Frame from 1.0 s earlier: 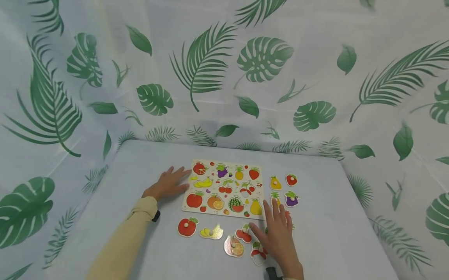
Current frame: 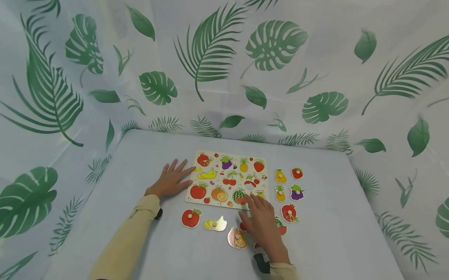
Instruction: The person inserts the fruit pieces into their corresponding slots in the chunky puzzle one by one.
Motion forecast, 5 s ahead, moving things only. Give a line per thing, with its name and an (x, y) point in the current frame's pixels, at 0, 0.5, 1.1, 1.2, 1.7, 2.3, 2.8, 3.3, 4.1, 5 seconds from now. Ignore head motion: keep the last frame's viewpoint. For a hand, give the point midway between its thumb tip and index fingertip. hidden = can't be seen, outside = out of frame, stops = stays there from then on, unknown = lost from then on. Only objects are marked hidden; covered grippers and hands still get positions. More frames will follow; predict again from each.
red apple puzzle piece: (190, 218) (190, 218) (190, 218) (186, 218) (186, 218) (191, 200) (191, 189) (194, 190) stops
right hand: (250, 204) (214, 202) (195, 213) (196, 213) (197, 214) (200, 197) (200, 184) (202, 186) (201, 186) (206, 188)

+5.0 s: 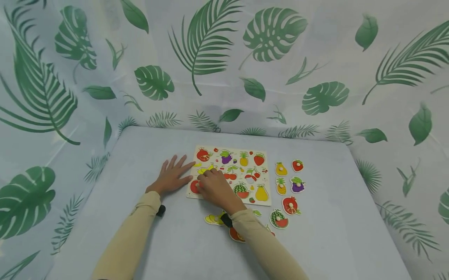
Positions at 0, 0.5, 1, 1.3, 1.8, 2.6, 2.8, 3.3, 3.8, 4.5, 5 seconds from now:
yellow banana puzzle piece: (214, 220) (214, 220) (214, 220) (214, 220) (211, 219) (210, 198) (210, 188) (206, 167) (204, 162) (203, 169) (203, 169)
right hand: (206, 183) (217, 196) (220, 211) (222, 216) (222, 217) (223, 198) (222, 188) (216, 168) (213, 162) (212, 170) (212, 170)

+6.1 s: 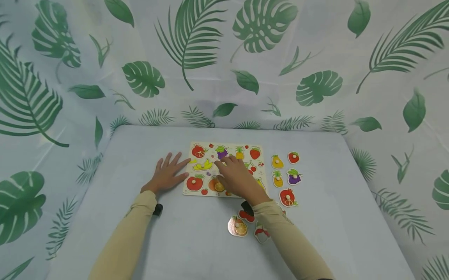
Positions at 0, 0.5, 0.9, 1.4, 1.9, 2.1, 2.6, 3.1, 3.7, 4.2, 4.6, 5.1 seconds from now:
orange fruit puzzle piece: (238, 226) (238, 226) (238, 226) (233, 225) (232, 225) (231, 224) (227, 203) (218, 186) (213, 185) stops
right hand: (224, 171) (240, 201) (242, 220) (243, 225) (243, 225) (242, 222) (237, 202) (229, 185) (222, 183) stops

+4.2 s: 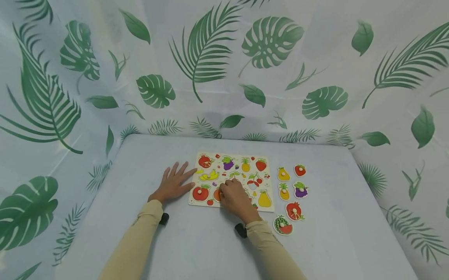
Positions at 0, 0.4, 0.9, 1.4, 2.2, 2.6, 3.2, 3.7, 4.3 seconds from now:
right hand: (228, 193) (228, 193) (228, 191) (228, 193) (235, 193) (253, 204) (260, 222) stops

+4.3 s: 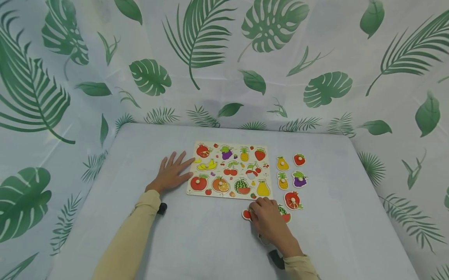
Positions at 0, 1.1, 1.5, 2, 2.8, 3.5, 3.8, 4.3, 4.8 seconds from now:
red cherries puzzle piece: (248, 214) (238, 171) (231, 168) stops
right hand: (257, 213) (247, 169) (240, 166) (235, 168) (235, 168) (253, 173) (265, 183) (278, 209) (275, 228)

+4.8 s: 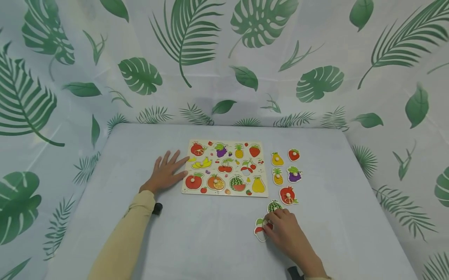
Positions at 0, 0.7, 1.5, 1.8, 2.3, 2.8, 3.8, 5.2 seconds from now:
red and white lychee puzzle piece: (262, 229) (260, 229) (262, 224) (261, 216) (261, 197) (254, 181) (245, 166) (245, 167)
right hand: (271, 224) (269, 229) (272, 222) (271, 215) (269, 195) (264, 180) (254, 164) (254, 166)

